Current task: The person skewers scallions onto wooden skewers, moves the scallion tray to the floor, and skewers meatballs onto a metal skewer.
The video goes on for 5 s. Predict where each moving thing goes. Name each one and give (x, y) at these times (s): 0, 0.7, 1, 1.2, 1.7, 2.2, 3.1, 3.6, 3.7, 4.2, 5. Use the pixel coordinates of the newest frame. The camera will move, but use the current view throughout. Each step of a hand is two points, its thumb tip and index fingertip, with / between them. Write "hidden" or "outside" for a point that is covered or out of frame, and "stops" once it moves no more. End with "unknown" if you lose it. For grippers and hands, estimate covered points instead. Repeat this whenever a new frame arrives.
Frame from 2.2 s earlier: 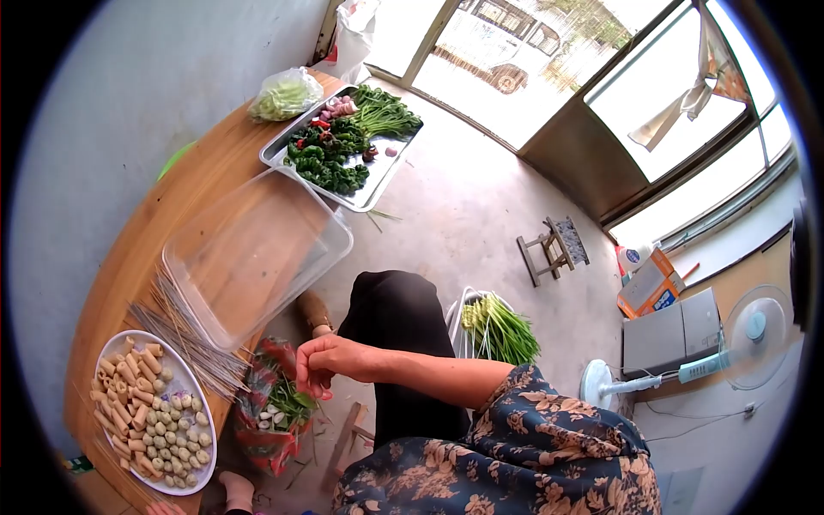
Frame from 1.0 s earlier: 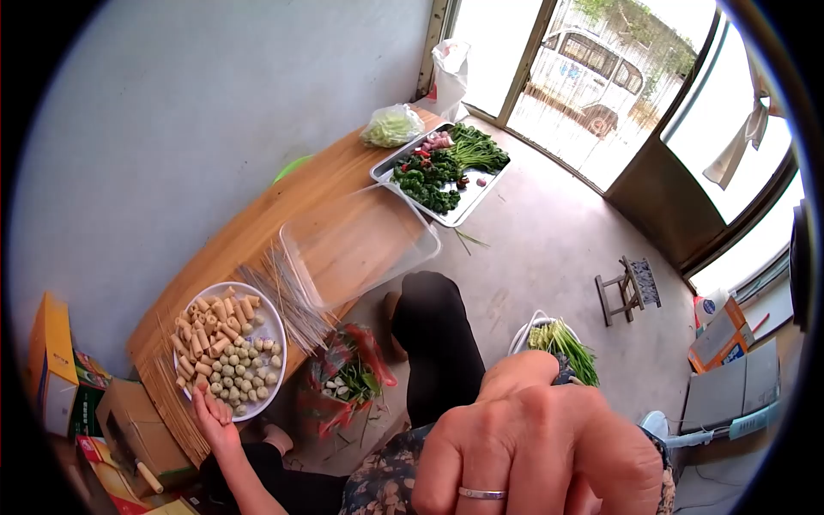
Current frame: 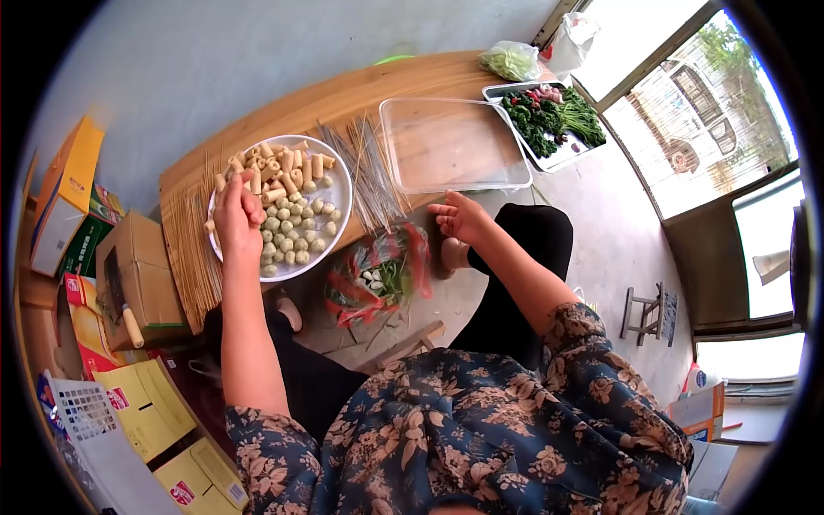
metal skewer: hidden hidden hidden hidden hidden hidden hidden hidden hidden (363, 175) (356, 159)
left hand: (235, 178)/(250, 176) (261, 173)/(276, 173) (265, 171)/(280, 172) (263, 171)/(277, 171) (254, 179)/(268, 179) (235, 173)/(252, 171) (221, 172)/(238, 168) (224, 173)/(238, 171) (224, 174)/(239, 171) (224, 175)/(238, 172) (321, 218)/(319, 220)
right hand: (447, 191)/(437, 200) (463, 173)/(461, 177) (469, 167)/(461, 177) (441, 198)/(435, 208) (383, 202)/(386, 204) (353, 161)/(353, 160) (355, 157)/(353, 157) (354, 174)/(360, 169) (356, 178)/(362, 173) (360, 175)/(362, 178) (358, 154)/(355, 161)

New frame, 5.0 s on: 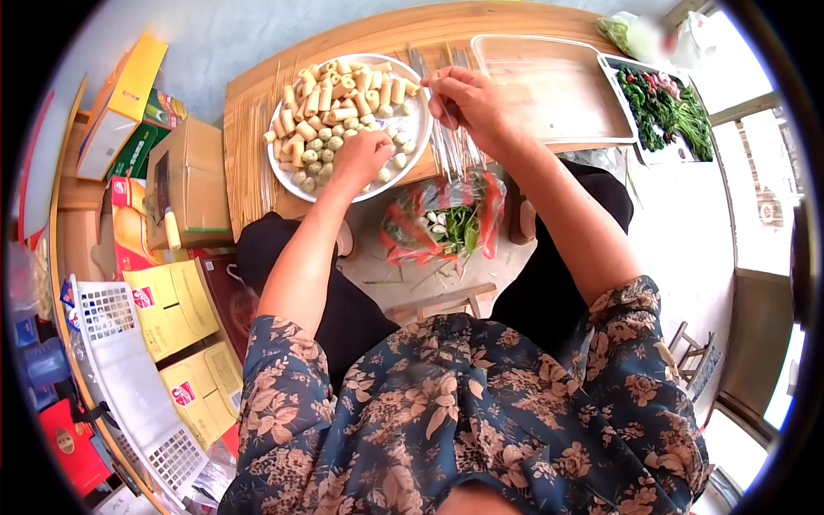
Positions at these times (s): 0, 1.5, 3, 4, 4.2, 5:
metal skewer: (431, 88) (363, 111) (366, 117) (398, 91) (409, 83) (426, 94)
pale green meatball: hidden (296, 68) (304, 65) (377, 69) (391, 57) (409, 65)
left hand: (389, 147)/(387, 148) (280, 67)/(292, 68) (289, 64)/(301, 63) (349, 63)/(371, 67) (393, 105)/(395, 108) (387, 100)/(390, 90)
right hand: (434, 82)/(431, 90) (402, 126)/(392, 137) (403, 135)/(397, 143) (408, 97)/(402, 104) (422, 89)/(412, 97) (441, 100)/(432, 107)

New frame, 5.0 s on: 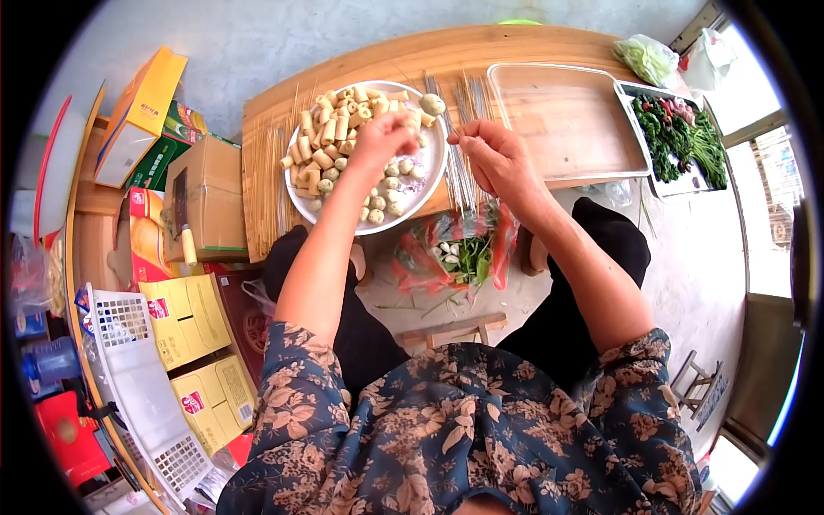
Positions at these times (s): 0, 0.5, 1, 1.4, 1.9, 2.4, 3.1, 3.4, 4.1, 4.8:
metal skewer: (449, 134) (410, 160) (409, 158) (409, 156) (408, 154) (424, 154) (439, 136) (443, 139) (416, 159) (413, 159)
pale green meatball: (433, 104) (393, 143) (392, 141) (391, 139) (390, 137) (405, 126) (424, 112) (427, 117) (398, 143) (395, 140)
pale green meatball: (411, 122) (335, 95) (340, 97) (342, 97) (360, 101) (380, 100) (415, 99) (417, 105) (384, 132) (382, 129)
pale green meatball: hidden hidden hidden hidden hidden hidden hidden (411, 124) (348, 96) (355, 99)
left hand: (410, 133)/(413, 122) (322, 96)/(337, 97) (324, 98)/(340, 99) (328, 96)/(342, 98) (346, 98)/(361, 104) (388, 116)/(394, 116) (416, 183)/(420, 173) (408, 131)/(409, 128) (336, 97)/(348, 102) (342, 98)/(352, 103)
right hand: (464, 141)/(455, 147) (435, 174)/(425, 180) unknown

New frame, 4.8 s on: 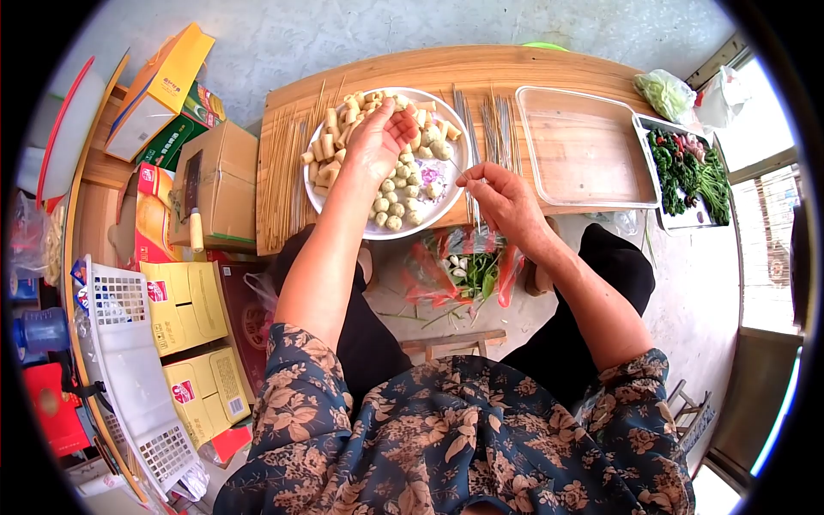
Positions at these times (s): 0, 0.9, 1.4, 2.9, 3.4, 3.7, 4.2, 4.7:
metal skewer: (457, 170) (458, 161) (478, 153) (461, 170) (457, 167) (457, 164) (550, 125) (628, 172)
pale green meatball: (442, 149) (444, 139) (466, 130) (445, 151) (442, 148) (445, 145) (540, 104) (625, 160)
pale green meatball: (430, 136) (435, 127) (456, 116) (434, 138) (431, 135) (434, 131) (530, 92) (622, 153)
pale green meatball: (399, 103) (426, 111) (447, 105) (425, 127) (421, 123) (426, 119) (523, 82) (621, 146)
pale green meatball: hidden hidden hidden (397, 101) (404, 104) (414, 106) (514, 71) (618, 140)
left hand: (387, 100)/(395, 106) (414, 110)/(424, 113) (440, 184)/(437, 180) (383, 97)/(393, 102) (392, 99)/(403, 104) (399, 103)/(409, 106) (416, 109)/(432, 114) (435, 116)/(448, 121)
right hand: (472, 185)/(464, 189) (470, 175)/(461, 178) (491, 164)/(481, 169) (477, 186)/(467, 191) (472, 184)/(464, 187) (472, 180)/(463, 184) (561, 135)/(548, 139) (626, 175)/(622, 179)

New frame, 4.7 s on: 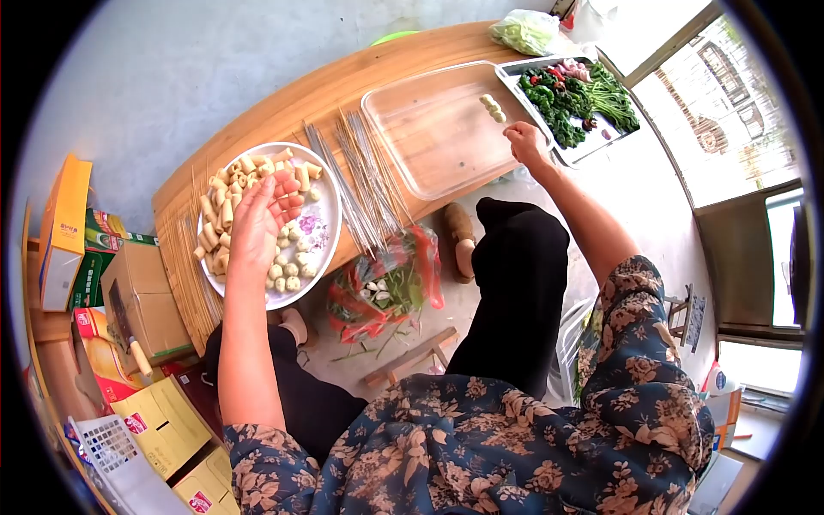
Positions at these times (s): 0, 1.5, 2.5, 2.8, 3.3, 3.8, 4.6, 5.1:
metal skewer: (506, 127) (429, 156) stops
pale green meatball: (500, 117) (418, 135) stops
pale green meatball: (494, 111) (413, 127) stops
pale green meatball: (491, 104) (408, 119) stops
pale green meatball: (485, 99) (404, 112) stops
metal skewer: hidden hidden (358, 280) (380, 310) (377, 312) (378, 329) (360, 299) (381, 317)
left hand: (268, 179)/(287, 174) (228, 197)/(247, 187) (229, 201)/(244, 193) (257, 200)/(269, 196) (271, 211)/(282, 205) (294, 224)/(312, 219) (307, 250)/(318, 246) (271, 259)/(272, 251)
right hand: (505, 131)/(504, 137) (375, 242)/(389, 237) (367, 294)/(374, 302) (392, 328)/(398, 335) (389, 347)/(393, 346) (389, 349)/(393, 343) (371, 321)/(365, 315) (386, 326)/(380, 322)

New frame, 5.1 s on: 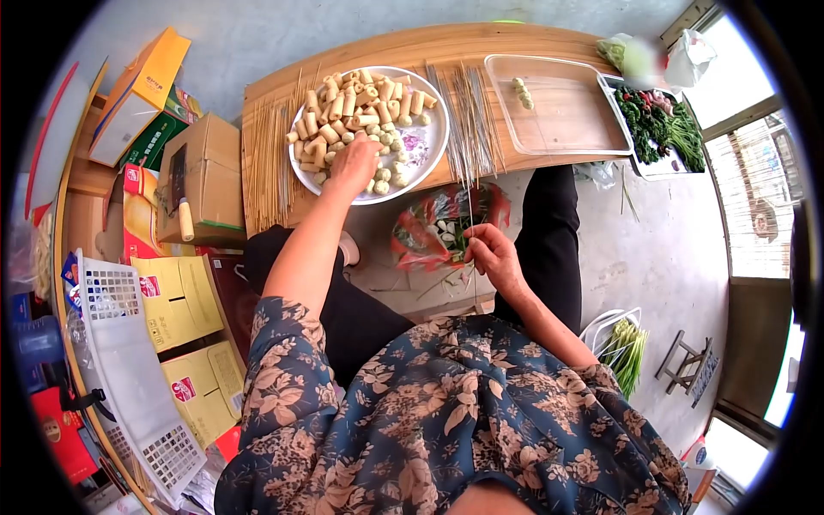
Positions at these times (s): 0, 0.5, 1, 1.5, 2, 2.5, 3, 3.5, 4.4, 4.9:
metal skewer: (471, 232) (464, 232) (452, 229) (440, 227) (431, 206) (428, 202) (428, 201) (429, 199) (460, 202) (452, 210)
pale green meatball: hidden hidden hidden (385, 128) (386, 109) (385, 108) (387, 110) (391, 110) (447, 162) (434, 171)
left hand: (375, 155)/(378, 150) (372, 152)/(372, 147) (374, 171)/(376, 157) (382, 127)/(381, 123) (371, 103)/(378, 104) (370, 103)/(378, 103) (373, 107)/(381, 104) (378, 106)/(386, 103) (389, 176)/(389, 169) (394, 125)/(394, 121)

